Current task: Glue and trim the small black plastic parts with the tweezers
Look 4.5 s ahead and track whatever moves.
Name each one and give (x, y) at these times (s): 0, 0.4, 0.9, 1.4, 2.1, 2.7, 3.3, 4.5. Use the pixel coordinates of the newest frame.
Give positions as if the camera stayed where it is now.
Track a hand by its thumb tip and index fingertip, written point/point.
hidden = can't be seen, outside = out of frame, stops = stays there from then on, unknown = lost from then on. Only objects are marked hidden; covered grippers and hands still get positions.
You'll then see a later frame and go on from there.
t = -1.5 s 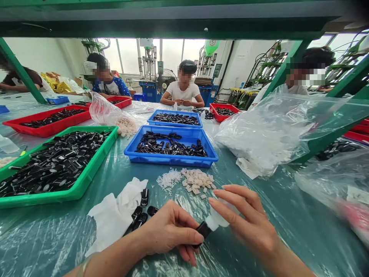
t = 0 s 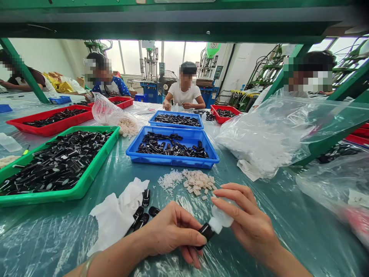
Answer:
small translucent glue bottle: (221, 216) (222, 215) (221, 216) (232, 189) stops
small black plastic part: (205, 232) (205, 232) (206, 233) (197, 212) (185, 193) (186, 195) (191, 202) (200, 221)
left hand: (211, 243)/(207, 251) (210, 241)/(206, 249) (210, 243)/(205, 251) (205, 226)/(205, 223) (194, 201)/(193, 199) (195, 204)/(194, 202) (199, 211)/(198, 208) (207, 232)/(209, 227)
right hand: (229, 203)/(213, 203) (233, 205)/(213, 204) (232, 204)/(214, 204) (222, 191)/(223, 177) (220, 185)/(227, 176) (212, 200)/(205, 201) (209, 201)/(203, 207) (214, 219)/(210, 221)

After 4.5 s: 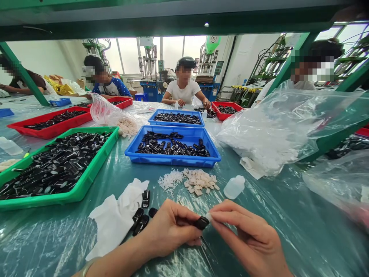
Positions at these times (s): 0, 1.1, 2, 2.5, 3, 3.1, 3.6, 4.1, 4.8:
small beige oval insert: (208, 216) (205, 215) (202, 218) (201, 220) (200, 223) (201, 226) (200, 218) (200, 217) hidden
left hand: (208, 235)/(210, 230) (210, 236)/(212, 234) (204, 237)/(203, 243) (203, 237)/(201, 243) (207, 239)/(205, 235) (206, 240)/(205, 235) (205, 235)/(200, 238) (201, 234)/(201, 237) (201, 235)/(197, 237)
right hand: (215, 221)/(211, 224) (212, 219)/(206, 219) (209, 223)/(198, 227) (208, 223)/(198, 229) (208, 207)/(195, 198) (204, 204)/(192, 196) (200, 203)/(197, 212) (204, 212)/(202, 220) (204, 217)/(196, 221)

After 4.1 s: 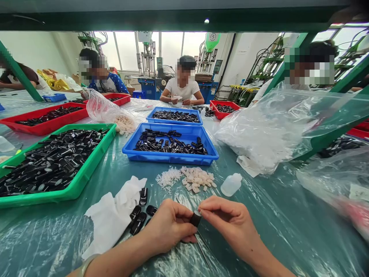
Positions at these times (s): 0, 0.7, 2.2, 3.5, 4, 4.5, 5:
small black plastic part: (195, 220) (194, 219) (188, 205) hidden hidden hidden hidden
small black plastic part: (143, 195) (143, 195) (143, 195) (143, 195) (143, 195) (144, 200) (160, 197)
small beige oval insert: (197, 214) hidden (189, 194) hidden hidden hidden hidden
left hand: (199, 230)/(198, 234) (199, 231)/(194, 233) (193, 217)/(199, 208) (70, 140)/(65, 139) (142, 186)/(143, 178) (146, 201)/(145, 198) (167, 187)/(157, 192)
right hand: (202, 209)/(200, 216) (202, 214)/(194, 217) (199, 208)/(194, 194) (197, 211)/(194, 200) (196, 211)/(193, 200) (197, 211)/(193, 201) (194, 213)/(187, 204)

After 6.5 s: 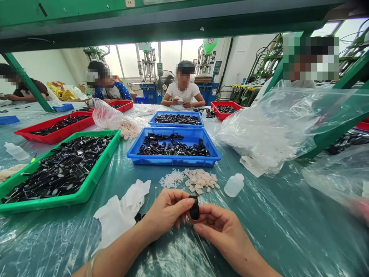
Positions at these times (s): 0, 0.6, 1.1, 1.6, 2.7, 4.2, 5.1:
small translucent glue bottle: (234, 185) (234, 184) (222, 194) (216, 208) (215, 213) stops
small black plastic part: (194, 208) (190, 207) (199, 217) (202, 222) (202, 226) (202, 228) (204, 230)
left hand: (197, 197)/(194, 211) (194, 196)/(193, 210) (207, 226)/(205, 223) (209, 232)/(208, 236) (207, 238)/(208, 238) (207, 242)/(208, 242) (208, 243)/(207, 246)
right hand: (193, 223)/(191, 214) (225, 183)/(236, 170) (226, 194)/(213, 179) (231, 200)/(208, 192) (227, 204)/(209, 200) (225, 210)/(208, 202) (228, 202)/(208, 202)

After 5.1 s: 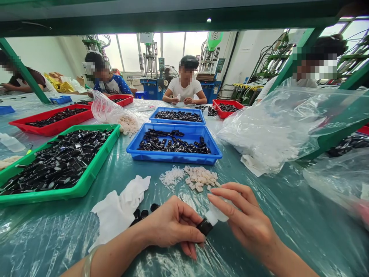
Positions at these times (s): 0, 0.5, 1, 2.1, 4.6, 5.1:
small translucent glue bottle: (218, 212) (219, 213) (218, 214) (218, 212) (239, 183) (239, 183)
small black plastic part: (205, 228) (204, 227) (203, 225) (204, 228) (188, 197) (190, 202)
left hand: (210, 241)/(208, 244) (209, 240)/(208, 243) (209, 239)/(209, 239) (208, 242)/(206, 245) (196, 205)/(194, 198) (196, 208)/(199, 200)

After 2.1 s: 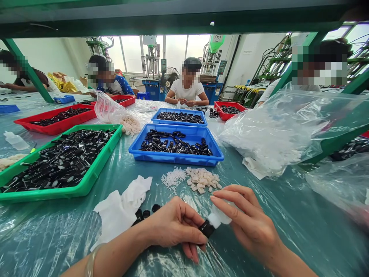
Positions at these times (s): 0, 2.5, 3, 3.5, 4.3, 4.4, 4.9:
small translucent glue bottle: (221, 214) (242, 185) stops
small black plastic part: (206, 229) (190, 198) (192, 203) (190, 194) (192, 199) (193, 201) (202, 213)
small beige oval insert: hidden hidden hidden hidden (202, 195) (204, 195) (207, 203)
left hand: (210, 244)/(209, 247) (198, 207)/(196, 199) (199, 210)/(201, 201) (197, 201)/(196, 197) (192, 187)/(198, 203) (196, 194)/(200, 205) (209, 218)/(208, 222)

